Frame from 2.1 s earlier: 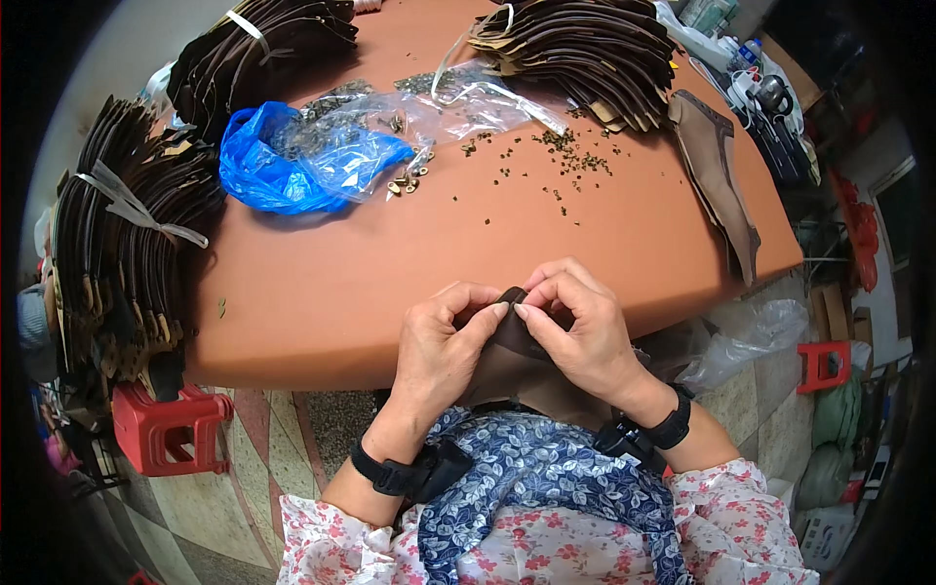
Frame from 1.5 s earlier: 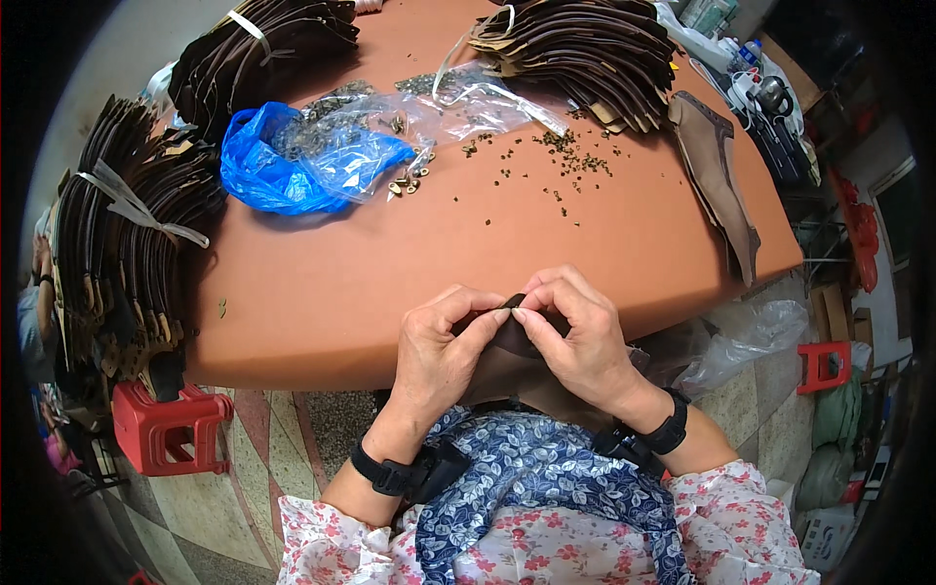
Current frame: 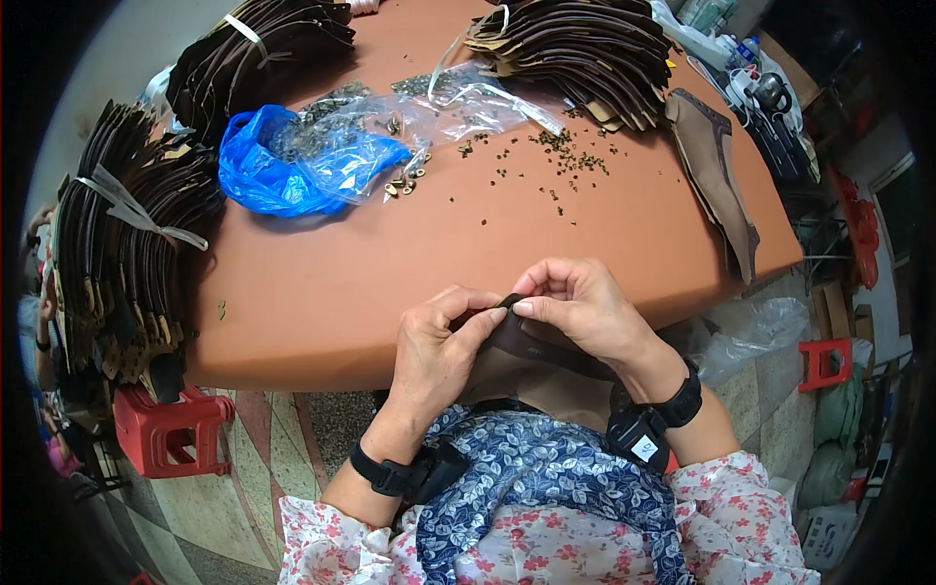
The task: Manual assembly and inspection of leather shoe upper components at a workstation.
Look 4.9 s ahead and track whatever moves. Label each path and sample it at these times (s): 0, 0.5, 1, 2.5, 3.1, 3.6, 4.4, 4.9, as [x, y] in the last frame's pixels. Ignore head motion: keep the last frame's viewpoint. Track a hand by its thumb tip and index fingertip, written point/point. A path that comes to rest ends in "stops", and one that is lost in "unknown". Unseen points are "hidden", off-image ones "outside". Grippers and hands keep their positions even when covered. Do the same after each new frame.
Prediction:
brown leather shoe upper: [538, 376] [525, 376] [518, 377] [569, 437] [553, 444] [530, 437] [510, 429] [509, 422]
left hand: [494, 313]/[497, 306] [497, 312]/[500, 307] [497, 312]/[497, 308] [537, 388]/[540, 375] [515, 397]/[520, 390] [493, 381]/[497, 369] [486, 360]/[494, 360] [483, 357]/[490, 356]
right hand: [521, 305]/[514, 297] [526, 312]/[520, 288] [521, 316]/[528, 307] [567, 379]/[574, 375] [540, 384]/[535, 373] [523, 374]/[529, 360] [515, 366]/[522, 363] [519, 362]/[524, 359]

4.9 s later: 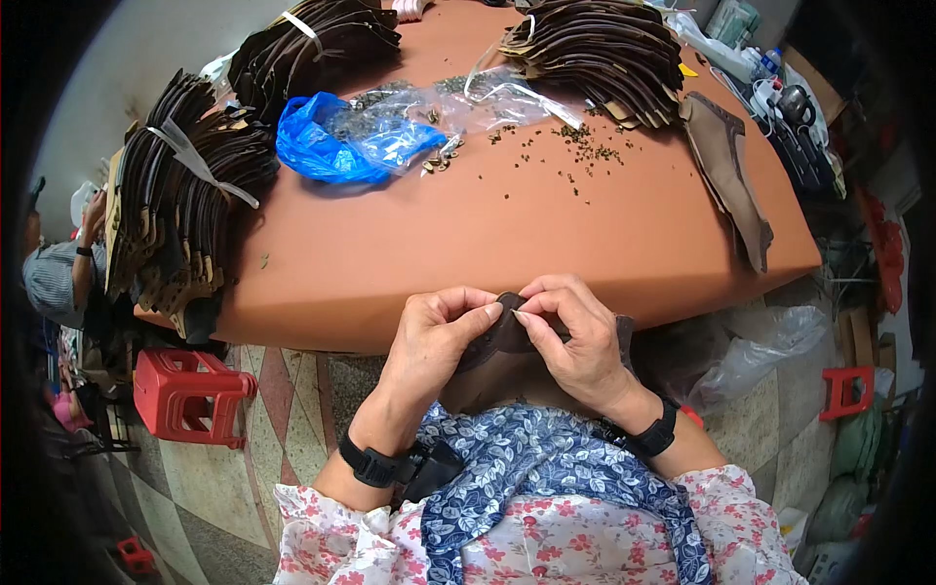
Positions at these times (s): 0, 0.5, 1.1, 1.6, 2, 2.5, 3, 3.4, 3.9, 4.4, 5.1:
brown leather shoe upper: [515, 374] [524, 372] [527, 370] [526, 369] [545, 363] [552, 352] [548, 350] [531, 356] [526, 362] [534, 362] [539, 361]
left hand: [495, 308]/[502, 310] [499, 318]/[501, 313] [498, 318]/[504, 305] [496, 314]/[499, 303] [487, 331]/[489, 320] [486, 318]/[492, 317] [492, 316]/[500, 312] [493, 313]/[507, 303] [505, 317]/[516, 298] [506, 320]/[515, 296] [497, 327]/[513, 304]
right hand: [527, 315]/[533, 312] [525, 314]/[535, 309] [520, 305]/[525, 296] [515, 308]/[520, 303] [544, 293]/[544, 291] [597, 209]/[599, 206] [593, 210]/[599, 212] [540, 305]/[549, 301] [534, 304]/[543, 303] [533, 304]/[539, 305] [519, 300]/[515, 290]

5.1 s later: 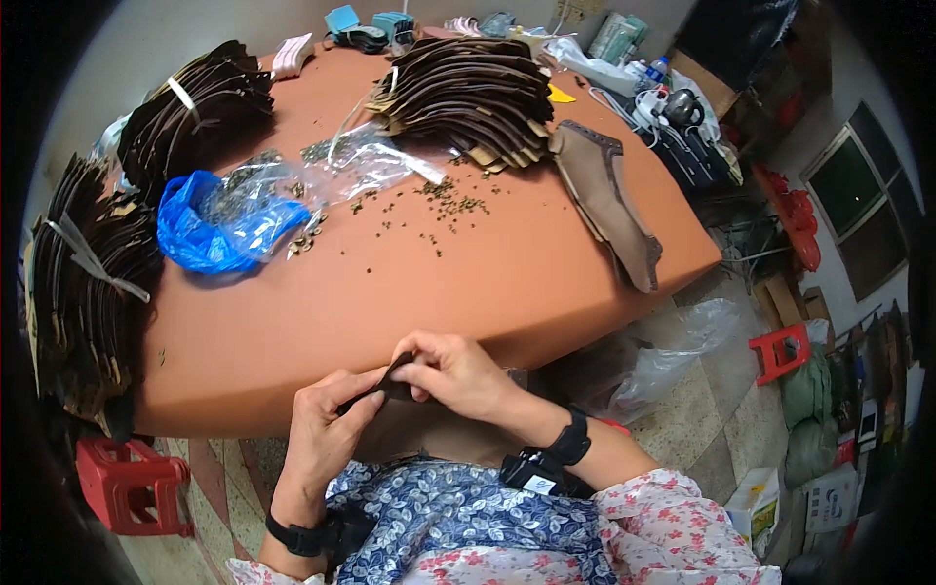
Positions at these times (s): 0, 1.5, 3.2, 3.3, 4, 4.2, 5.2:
brown leather shoe upper: [427, 429] [414, 425] [428, 391] [421, 390] [295, 353] [289, 348] [280, 334]
left hand: [378, 403]/[389, 378] [369, 381]/[374, 374] [349, 387]/[347, 374] [335, 385]/[335, 372] [169, 394]/[169, 373] [167, 401]/[166, 382] [158, 393]/[158, 377]
right hand: [395, 373]/[391, 362] [399, 386]/[396, 351] [483, 444]/[478, 439] [490, 440]/[485, 434] [429, 426]/[431, 424] [422, 425]/[424, 422] [410, 403]/[402, 401]

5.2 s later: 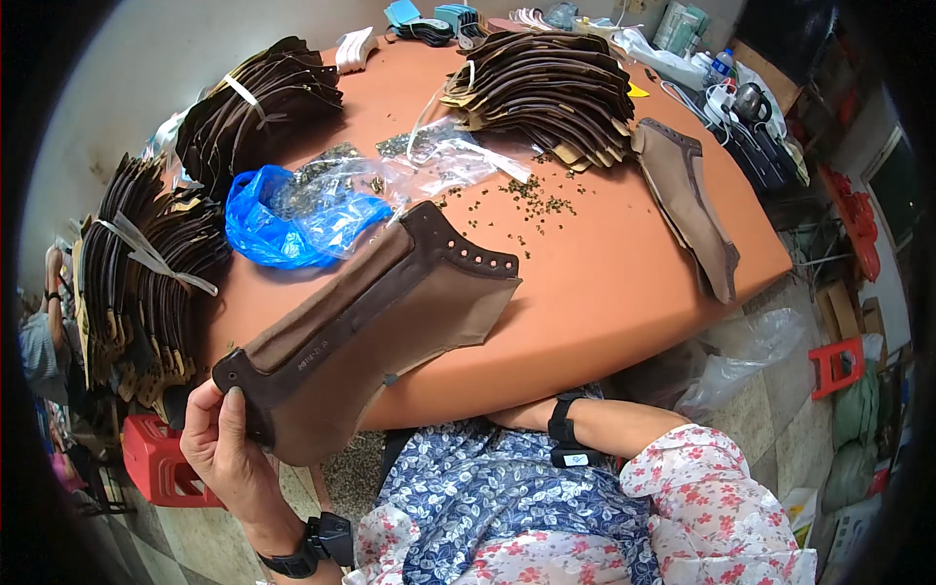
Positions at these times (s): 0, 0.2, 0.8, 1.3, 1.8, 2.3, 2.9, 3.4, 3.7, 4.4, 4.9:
brown leather shoe upper: [366, 333] [356, 335] [349, 343] [351, 344] [348, 342] [350, 340] [342, 342] [328, 349] [326, 351] [336, 343] [331, 349]
left hand: [230, 391]/[231, 375] [227, 392]/[228, 374] [224, 397]/[225, 378] [224, 400]/[223, 382] [224, 400]/[225, 382] [223, 396]/[222, 377] [219, 394]/[218, 373] [210, 403]/[208, 386] stops
right hand: [483, 398]/[474, 395] [486, 397]/[476, 393] [490, 387]/[482, 380] [504, 425]/[502, 417] [485, 394]/[482, 390] [491, 391]/[489, 386] [499, 382]/[496, 374] [480, 400]/[478, 391] [459, 410]/[458, 401] [447, 411]/[435, 401] [460, 402]/[457, 388]

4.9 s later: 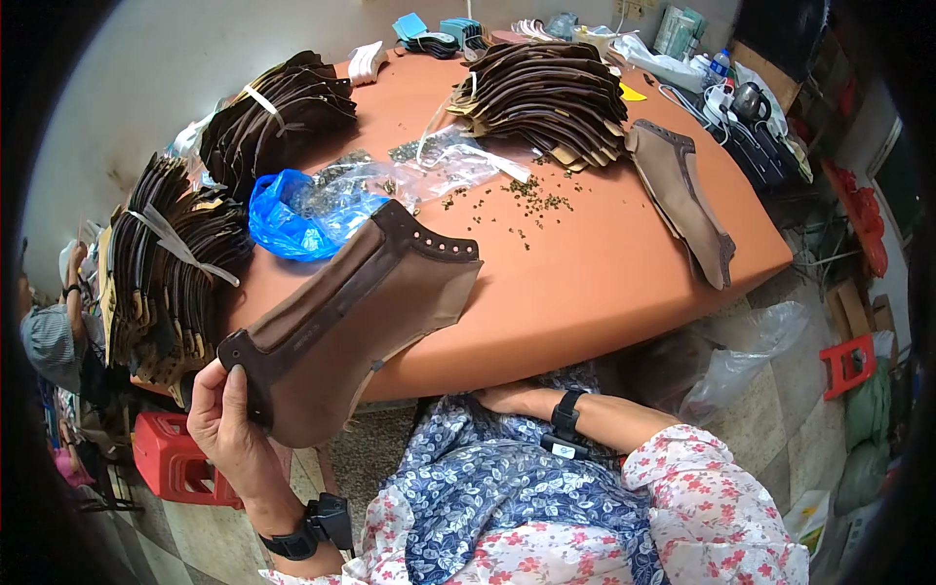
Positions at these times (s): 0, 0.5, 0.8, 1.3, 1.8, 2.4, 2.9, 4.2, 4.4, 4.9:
brown leather shoe upper: [345, 325] [342, 317] [346, 315] [341, 326] [336, 330] [320, 343] [320, 334] [489, 385] [495, 379] [489, 384]
left hand: [233, 368]/[231, 353] [227, 360]/[226, 344] [230, 355]/[231, 340] [227, 366]/[227, 351] [227, 369]/[228, 354] [212, 386]/[212, 368] [208, 388]/[207, 373] [399, 349]/[408, 340] [397, 355]/[404, 346] [394, 367]/[400, 358]
right hand: [468, 394]/[466, 382] [481, 385]/[474, 366] [549, 387]/[559, 362] [600, 351]/[599, 346] [594, 376]/[602, 373] [441, 414]/[429, 403] [419, 417]/[391, 387] [635, 238]/[625, 202] outside/[442, 556] outside/[336, 568]

